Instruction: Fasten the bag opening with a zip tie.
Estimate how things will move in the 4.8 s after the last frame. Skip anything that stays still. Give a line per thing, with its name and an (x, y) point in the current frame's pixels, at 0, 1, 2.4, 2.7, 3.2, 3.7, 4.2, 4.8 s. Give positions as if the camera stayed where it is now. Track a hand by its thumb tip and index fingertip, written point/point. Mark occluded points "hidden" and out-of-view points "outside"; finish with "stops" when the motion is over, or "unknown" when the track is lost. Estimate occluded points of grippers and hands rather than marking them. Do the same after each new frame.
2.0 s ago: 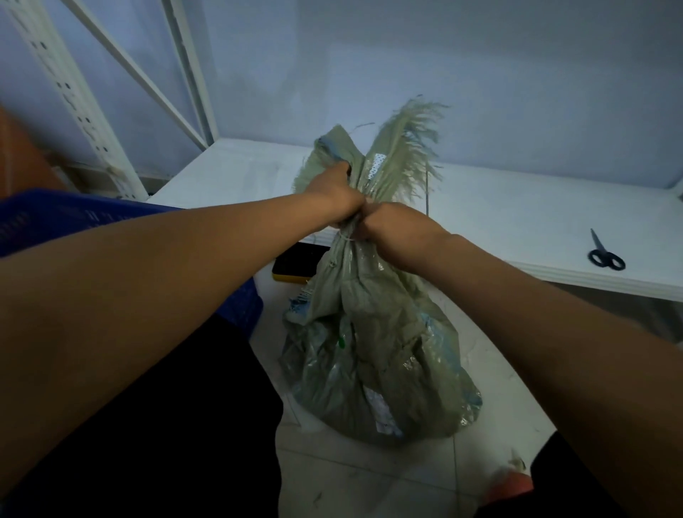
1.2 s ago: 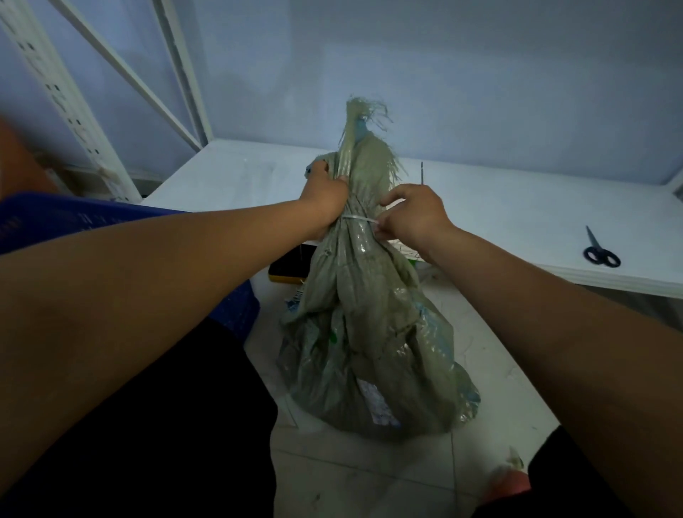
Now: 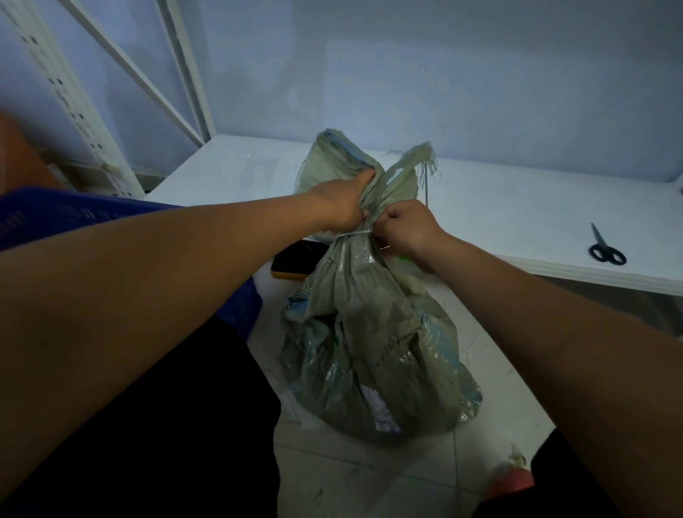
green woven sack: (368, 318) (373, 323) (374, 322) (374, 323) (374, 323) (375, 323) (374, 324) (376, 330)
white zip tie: (355, 233) (360, 237) (370, 240) (362, 246) (357, 242) (357, 248) (354, 247) (357, 255)
left hand: (369, 213)/(371, 170) (363, 226)/(368, 233) (354, 246)/(371, 191) (359, 251)/(377, 203) (352, 247)/(376, 213) (364, 245)/(375, 186) (369, 238)/(378, 179) (361, 242)/(379, 227)
right hand: (379, 230)/(380, 239) (375, 235)/(376, 234) (385, 249)/(385, 245) (379, 237)/(381, 234) (380, 242)/(379, 250) (381, 249)/(381, 254) (376, 241)/(382, 242) (382, 242)/(385, 247)

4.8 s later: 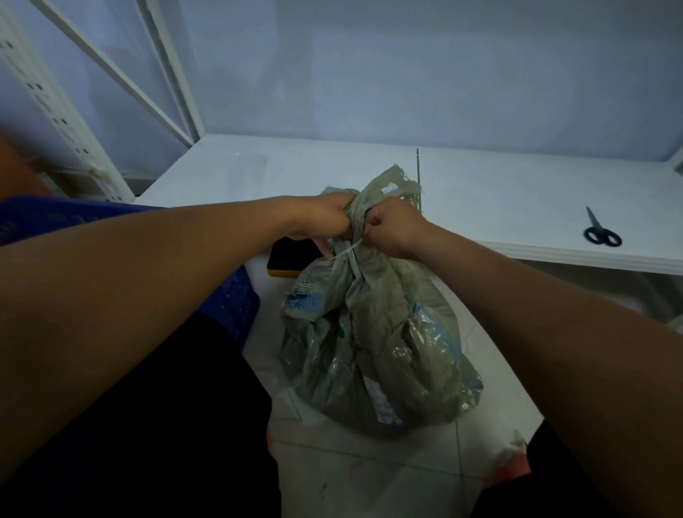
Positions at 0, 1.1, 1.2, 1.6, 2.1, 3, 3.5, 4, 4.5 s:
green woven sack: (371, 323) (369, 317) (369, 317) (369, 313) (370, 314) (370, 310) (371, 302) stops
white zip tie: (349, 249) (360, 228) (368, 227) (369, 227) (368, 224) (373, 217) (370, 202) (365, 196) (355, 202)
left hand: (352, 235)/(370, 219) (362, 218)/(358, 217) (367, 229)/(362, 220) (367, 229)/(357, 199) (370, 221)/(355, 199) (373, 214)/(358, 191) (368, 202)/(350, 181) (360, 201)/(347, 183) (357, 196)/(334, 176)
right hand: (373, 234)/(377, 239) (374, 238)/(381, 231) (372, 238)/(377, 231) (378, 234)/(377, 232) (370, 232)/(369, 230) (384, 214)/(379, 215) (387, 201)/(384, 206) (379, 183)/(376, 183) (371, 199)/(362, 202)

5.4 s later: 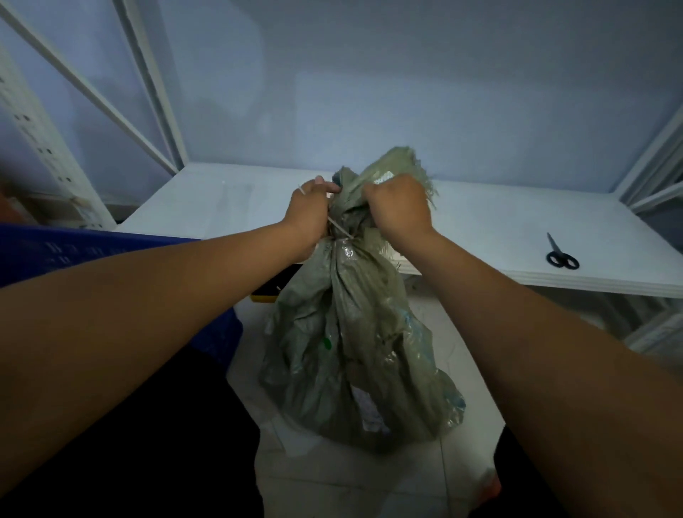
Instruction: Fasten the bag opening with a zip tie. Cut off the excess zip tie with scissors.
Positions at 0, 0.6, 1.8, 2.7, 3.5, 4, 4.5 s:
green woven sack: (354, 320) (359, 306) (335, 336) (329, 348) (373, 323) (462, 332) (481, 344)
white zip tie: (339, 226) (354, 215) (346, 260) (353, 239) (411, 225) (516, 244) (542, 260)
left hand: (319, 180)/(338, 194) (333, 167)/(343, 188) (347, 258)/(347, 283) (355, 230)/(351, 241) (401, 203)/(390, 205) (510, 217)/(494, 218) (528, 255)/(520, 256)
right hand: (367, 188)/(374, 207) (344, 199)/(339, 205) (366, 159)/(371, 190) (379, 230)/(366, 229) (472, 240)/(469, 247) (561, 254)/(555, 255) (570, 263)/(561, 261)

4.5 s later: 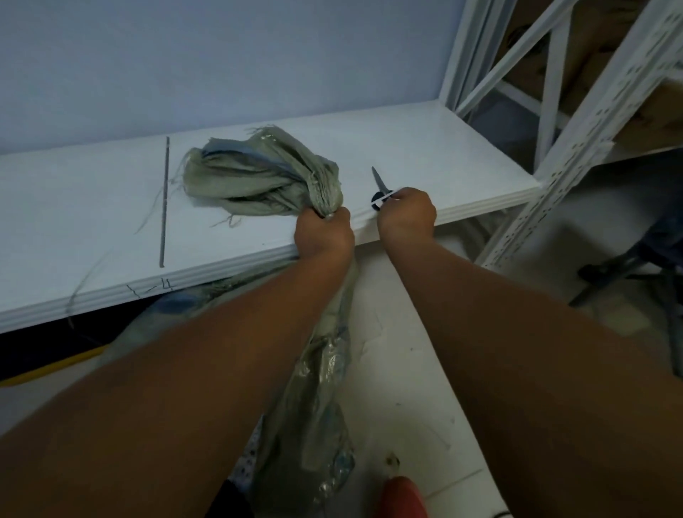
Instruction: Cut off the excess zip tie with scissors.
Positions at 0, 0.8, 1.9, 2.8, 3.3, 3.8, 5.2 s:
green woven sack: (312, 352) (275, 351) outside outside outside outside outside
white zip tie: (365, 207) hidden outside outside outside outside outside
black-handled scissors: (382, 190) (314, 194) outside outside outside outside outside
left hand: (339, 210)/(334, 211) (264, 172)/(261, 184) outside outside outside outside (4, 363)/outside
right hand: (394, 203)/(386, 202) (306, 212)/(315, 218) outside outside outside outside outside

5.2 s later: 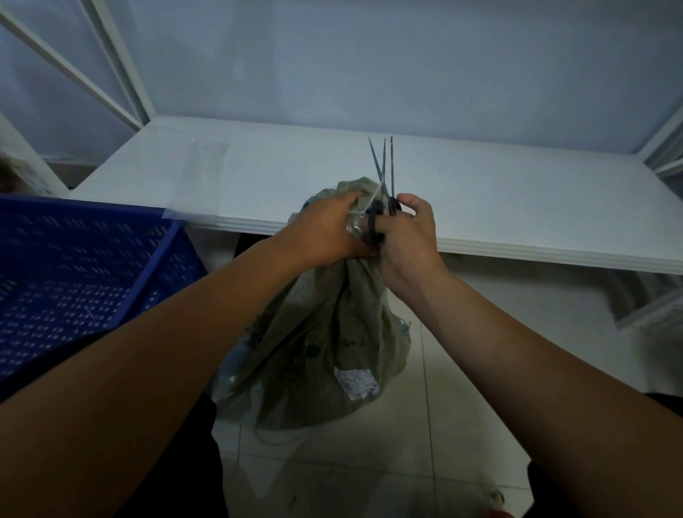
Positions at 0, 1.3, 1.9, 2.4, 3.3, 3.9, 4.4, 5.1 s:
green woven sack: (326, 318) (317, 323) (316, 324) (312, 326) (312, 328) (314, 323) stops
white zip tie: (363, 211) (341, 198) (338, 196) (348, 212) (348, 218) (354, 217) (357, 221) (363, 223)
black-handled scissors: (382, 194) (357, 211) (356, 215) (372, 206) (350, 232) (356, 230) (359, 233) (363, 234)
left hand: (383, 250)/(376, 207) (329, 220)/(329, 225) (328, 214)/(326, 221) (330, 225)/(329, 223) (330, 231)/(331, 222) (328, 227)/(334, 222) (332, 230)/(337, 223) (339, 226)/(342, 224)
right hand: (367, 228)/(392, 195) (337, 220)/(370, 224) (337, 221)/(365, 232) (358, 199)/(384, 222) (334, 233)/(346, 261) (338, 223)/(347, 254) (336, 225)/(345, 254) (337, 220)/(348, 251)

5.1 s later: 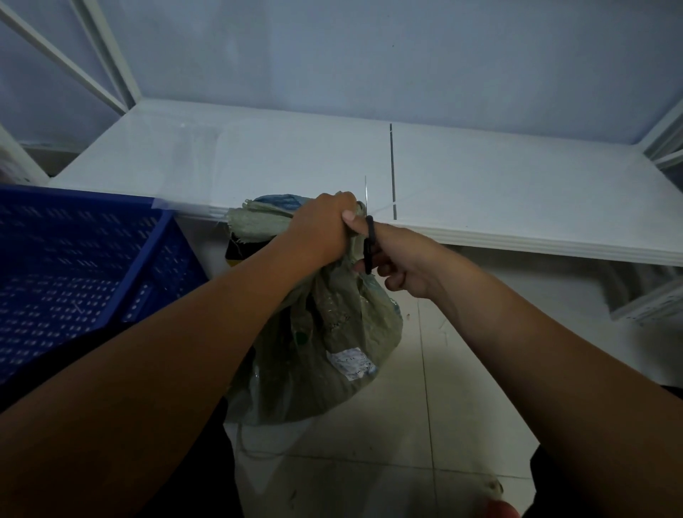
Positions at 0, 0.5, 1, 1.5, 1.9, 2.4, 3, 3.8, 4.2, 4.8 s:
green woven sack: (316, 318) (315, 316) (315, 316) (314, 317) (317, 318) (317, 316) (317, 312) (332, 312) (328, 316) (326, 331)
white zip tie: (366, 214) (355, 206) (352, 209) (363, 208) (363, 211) (351, 207) (344, 189) (364, 196) (367, 212) hidden
black-handled scissors: (368, 225) (362, 223) (363, 227) (368, 220) (368, 222) (365, 225) (374, 204) (407, 201) (391, 210) (386, 225)
left hand: (341, 217)/(345, 215) (338, 217)/(338, 211) (338, 220)/(338, 209) (346, 213)/(342, 212) (347, 213)/(344, 212) (342, 211)/(338, 206) (336, 206)/(336, 209) (399, 221)/(385, 218) (389, 247)/(376, 208) (377, 265)/(379, 224)
right hand: (341, 211)/(352, 244) (338, 217)/(352, 246) (335, 220)/(358, 248) (340, 206)/(348, 240) (334, 209)/(344, 243) (336, 217)/(361, 245) (351, 196)/(352, 233) (401, 212)/(416, 227) (387, 234)/(404, 230) (363, 257)/(395, 232)

